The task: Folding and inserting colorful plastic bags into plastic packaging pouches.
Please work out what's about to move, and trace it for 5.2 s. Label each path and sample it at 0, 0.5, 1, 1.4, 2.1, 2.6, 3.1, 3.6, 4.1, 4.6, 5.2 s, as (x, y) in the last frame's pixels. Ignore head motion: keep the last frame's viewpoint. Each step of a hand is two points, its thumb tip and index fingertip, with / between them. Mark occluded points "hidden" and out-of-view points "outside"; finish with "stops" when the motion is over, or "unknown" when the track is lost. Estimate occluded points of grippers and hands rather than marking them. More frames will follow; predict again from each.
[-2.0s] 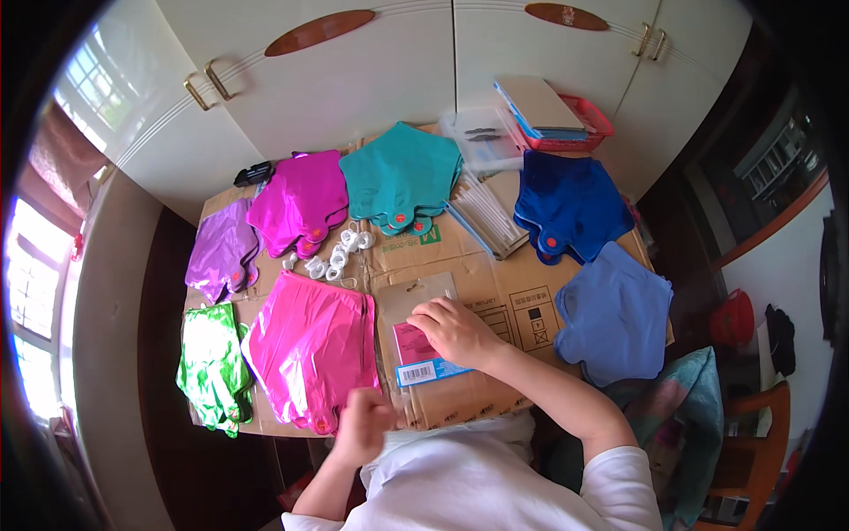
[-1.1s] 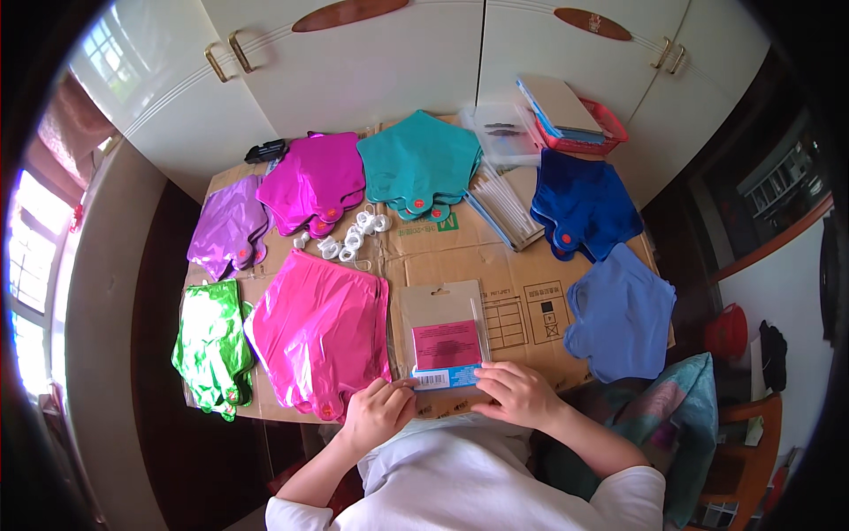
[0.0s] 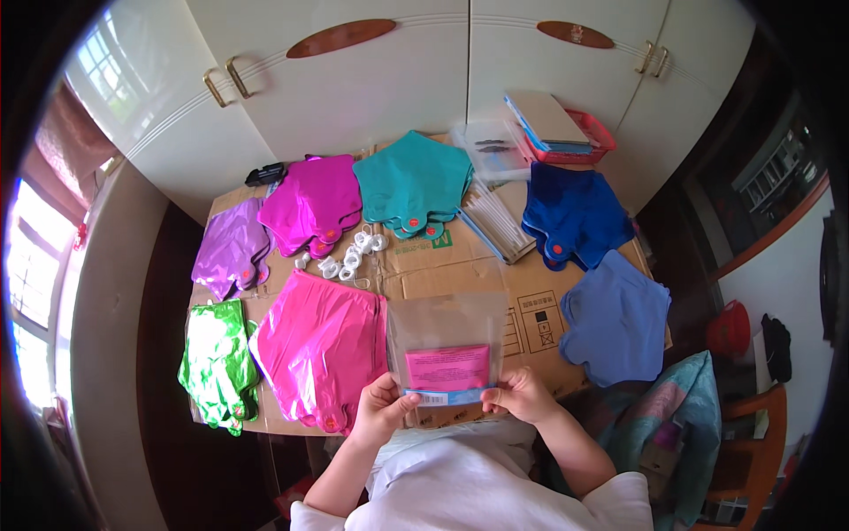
clear packaging pouch with pink and blue label: (447, 352) (657, 404) (668, 459) stops
pink star-shaped foil balloon: (321, 348) (321, 348) (321, 348) (319, 346) (327, 336) (331, 335) (339, 282) (465, 303) (458, 325) (457, 316) (460, 324)
bunch of star-shaped foil balloons with light blue one on top: (616, 321) (616, 321) (616, 321) (616, 321) (616, 321) (616, 321) (616, 321) (616, 321) (616, 321) (622, 317) (750, 331)
left hand: (417, 391)/(415, 379) (427, 374)/(440, 373) (396, 440)/(399, 441) (322, 460)/(313, 459) (318, 442)/(311, 438) (267, 430)/(259, 425) (331, 396)/(299, 358) (332, 364)/(316, 335) (430, 372)/(440, 339) (518, 346)/(530, 318) (562, 334)/(583, 319)
right hand: (479, 392)/(475, 394) (617, 416)/(620, 401) (524, 382)/(525, 359) (312, 418)/(299, 392) (302, 393)/(311, 386) (301, 375)/(310, 376) (368, 266)/(348, 265) (418, 384)/(423, 373) (565, 314)/(578, 303) (579, 311)/(587, 319) (767, 316)/(769, 316)

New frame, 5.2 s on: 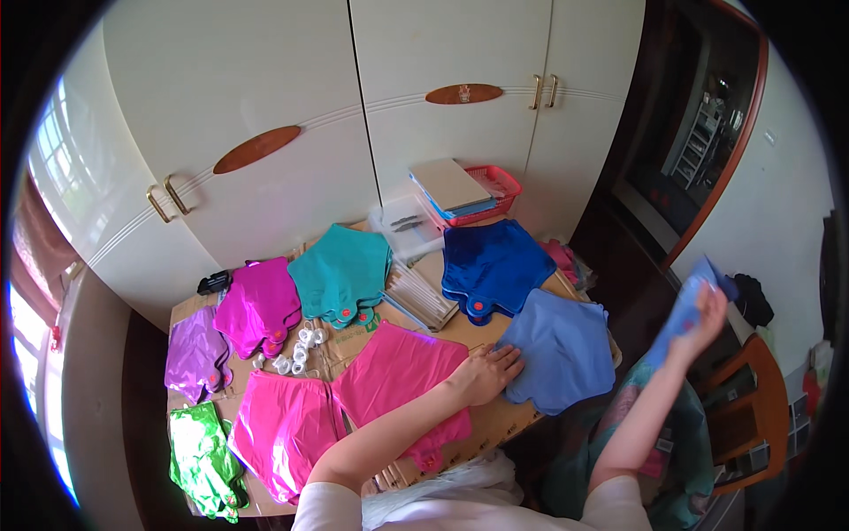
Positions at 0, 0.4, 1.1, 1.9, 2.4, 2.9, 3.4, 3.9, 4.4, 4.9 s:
bunch of star-shaped foil balloons with light blue one on top: (692, 308) (530, 227) (494, 257) (601, 236) (373, 220) (337, 264) (346, 259) (359, 159) (272, 291) (263, 294)
left hand: (503, 378)/(520, 359) (492, 378)/(508, 357) (429, 310)/(436, 287) (455, 306)/(465, 287) (313, 304)/(310, 295) (296, 321)/(295, 314) (320, 314)/(320, 310) (318, 315)/(318, 307) (240, 356)/(238, 353) (249, 352)/(245, 344)
right hand: (703, 289)/(706, 287) (494, 261)/(489, 259) (457, 282)/(462, 277) (628, 211)/(629, 208) (336, 272)/(341, 272) (326, 308)/(329, 306) (326, 288)/(333, 284) (358, 153)/(361, 150) (263, 339)/(263, 334) (259, 335)/(263, 329)

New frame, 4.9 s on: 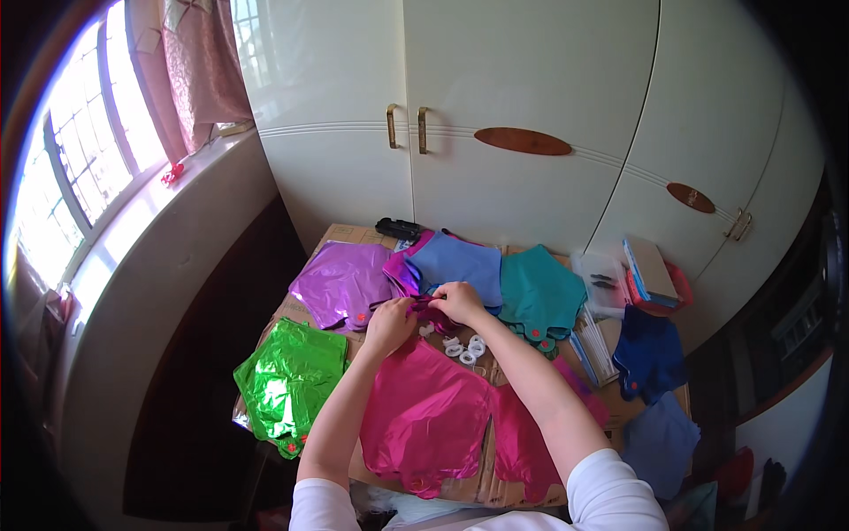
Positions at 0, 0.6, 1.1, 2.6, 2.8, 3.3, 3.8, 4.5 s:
bunch of star-shaped foil balloons with light blue one on top: (458, 269) (460, 243) (433, 163) (368, 203) (325, 180) (286, 365) stops
left hand: (414, 313)/(412, 302) (425, 309)/(424, 300) (404, 309)/(398, 298) (333, 327)/(334, 318) (329, 323)/(328, 315) (260, 402)/(261, 394) (257, 408)/(253, 399) (271, 418)/(257, 406)
right hand: (430, 303)/(435, 299) (488, 252)/(488, 257) (431, 214)/(425, 214) (395, 203)/(401, 207) (355, 220)/(351, 210) (287, 426)/(290, 426) (282, 418)/(287, 416) (281, 414)/(285, 409)

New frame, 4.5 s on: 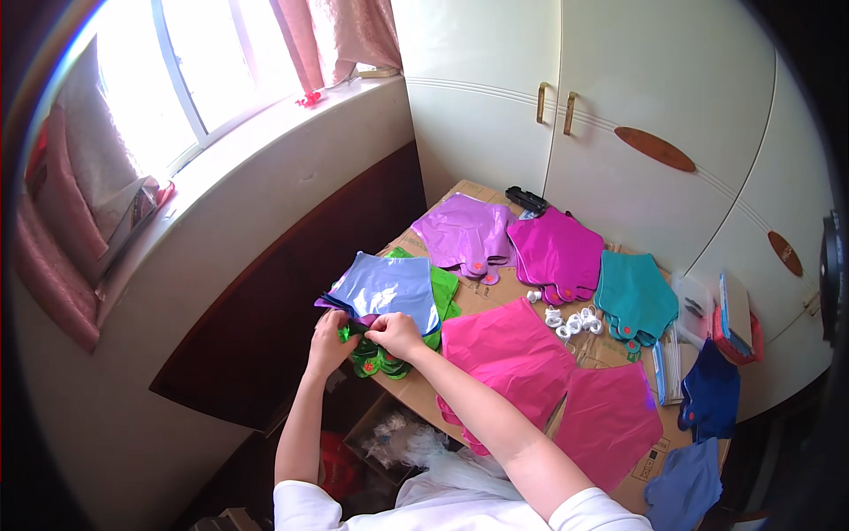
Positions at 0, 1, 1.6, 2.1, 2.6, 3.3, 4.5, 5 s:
pink star-shaped foil balloon: (609, 419) (609, 419) (609, 419) hidden hidden (578, 444) (575, 445) hidden
bunch of star-shaped foil balloons with light blue one on top: (385, 291) (686, 243) (604, 420) (601, 425) (588, 428) (576, 456) stops
left hand: (355, 336)/(346, 320) (423, 329)/(417, 299) (556, 412)/(567, 393) (572, 405)/(587, 381) (511, 505)/(519, 499) (525, 514)/(532, 516) (538, 513)/(531, 525) (542, 508)/(547, 519)
right hand: (367, 334)/(373, 331) (724, 335)/(730, 331) (553, 480)/(555, 470) (629, 443)/(656, 427) (626, 432)/(648, 415) (621, 442)/(648, 420) (620, 404)/(631, 395) (609, 382)/(611, 385)

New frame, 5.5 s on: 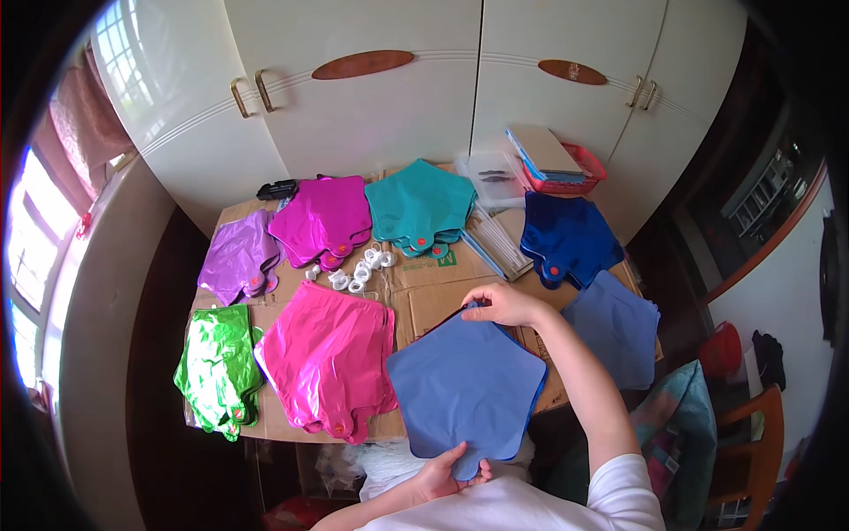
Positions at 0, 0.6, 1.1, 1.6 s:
left hand: (465, 444)/(483, 452) (469, 453)/(480, 458) (478, 448)/(489, 454) (483, 449)/(494, 455)
right hand: (464, 316)/(463, 308) (455, 313)/(443, 303) (479, 306)/(483, 310) (474, 301)/(486, 302)

